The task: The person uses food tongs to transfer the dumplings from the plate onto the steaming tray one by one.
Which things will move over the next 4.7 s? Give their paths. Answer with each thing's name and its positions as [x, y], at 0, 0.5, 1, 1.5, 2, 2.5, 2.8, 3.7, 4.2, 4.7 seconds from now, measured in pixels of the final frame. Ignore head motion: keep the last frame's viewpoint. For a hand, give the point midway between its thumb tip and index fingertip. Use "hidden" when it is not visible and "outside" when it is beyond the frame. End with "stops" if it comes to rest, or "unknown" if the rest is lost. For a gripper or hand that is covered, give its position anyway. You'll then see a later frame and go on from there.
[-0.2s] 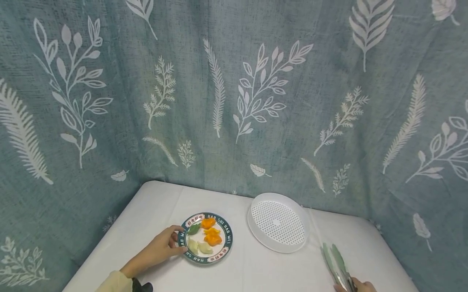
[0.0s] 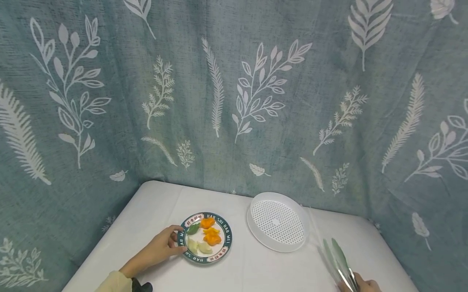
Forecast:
green-tipped metal tongs: hidden hidden [340, 265] [320, 255] [300, 248] [283, 246] [272, 245] [250, 252] [246, 251] [242, 249]

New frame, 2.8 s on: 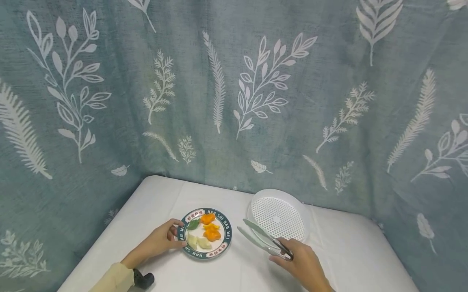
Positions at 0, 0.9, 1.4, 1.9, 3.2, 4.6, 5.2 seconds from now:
green-tipped metal tongs: [272, 243] [249, 249] [246, 249] [242, 246] [249, 242] [293, 225] [304, 221]
orange dumpling: [212, 234] [212, 234] [212, 234] [212, 234] [222, 229] [269, 207] [283, 203]
right hand: [277, 245] [257, 253] [251, 250] [247, 246] [257, 243] [298, 225] [309, 221]

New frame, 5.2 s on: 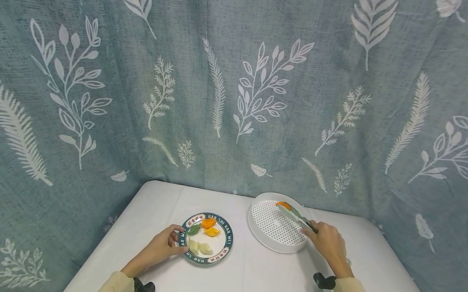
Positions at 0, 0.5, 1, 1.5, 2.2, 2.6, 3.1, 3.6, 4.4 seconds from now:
green-tipped metal tongs: [304, 223] [304, 222] [304, 222] [306, 222] [291, 224] [275, 230] [256, 239] [245, 245] [240, 244]
right hand: [309, 224] [309, 225] [309, 227] [310, 229] [295, 224] [280, 230] [261, 239] [250, 245] [245, 244]

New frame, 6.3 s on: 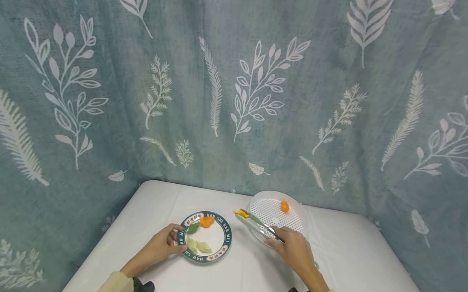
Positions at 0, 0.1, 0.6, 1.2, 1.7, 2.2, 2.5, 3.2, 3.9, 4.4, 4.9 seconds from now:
green-tipped metal tongs: [269, 232] [272, 232] [284, 228] [293, 224] [293, 219] [292, 219] [292, 218] [294, 218] [288, 224] [276, 232] [263, 242]
yellow dumpling: [241, 213] [244, 212] [259, 207] [270, 205] stops
right hand: [272, 231] [275, 230] [288, 227] [297, 223] [297, 220] [297, 220] [297, 220] [298, 219] [292, 224] [281, 233] [269, 243]

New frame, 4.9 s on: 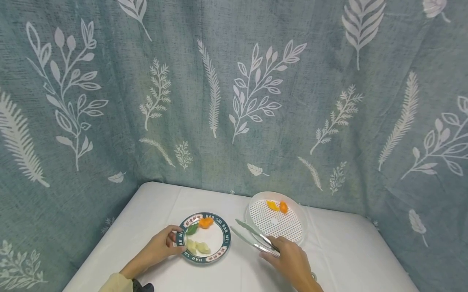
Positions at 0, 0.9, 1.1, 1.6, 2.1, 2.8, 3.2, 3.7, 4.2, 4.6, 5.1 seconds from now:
green-tipped metal tongs: [262, 242] [238, 259] [234, 261] [233, 259] [230, 257] [235, 252] [244, 246] [256, 240] [274, 237] [289, 235] [303, 234]
pale green dumpling: [203, 247] [203, 247] [203, 247] [203, 247] [203, 247] [208, 242] [216, 232] [229, 224] [247, 216] [263, 213] [278, 213]
right hand: [267, 243] [245, 260] [243, 261] [239, 259] [237, 257] [241, 253] [249, 246] [262, 239] [279, 235] [292, 233] [305, 233]

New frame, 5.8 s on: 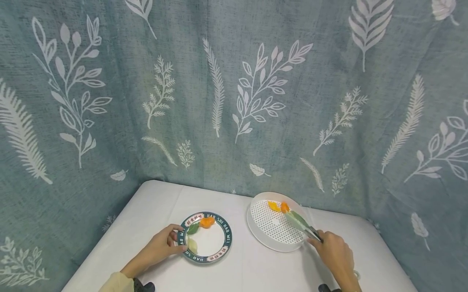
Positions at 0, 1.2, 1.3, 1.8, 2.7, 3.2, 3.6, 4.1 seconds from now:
green-tipped metal tongs: [311, 231] [310, 229] [310, 229] [298, 227] [260, 232] [248, 232] [241, 233] [236, 233]
right hand: [315, 236] [315, 237] [314, 234] [302, 230] [266, 232] [255, 233] [248, 233] [244, 234]

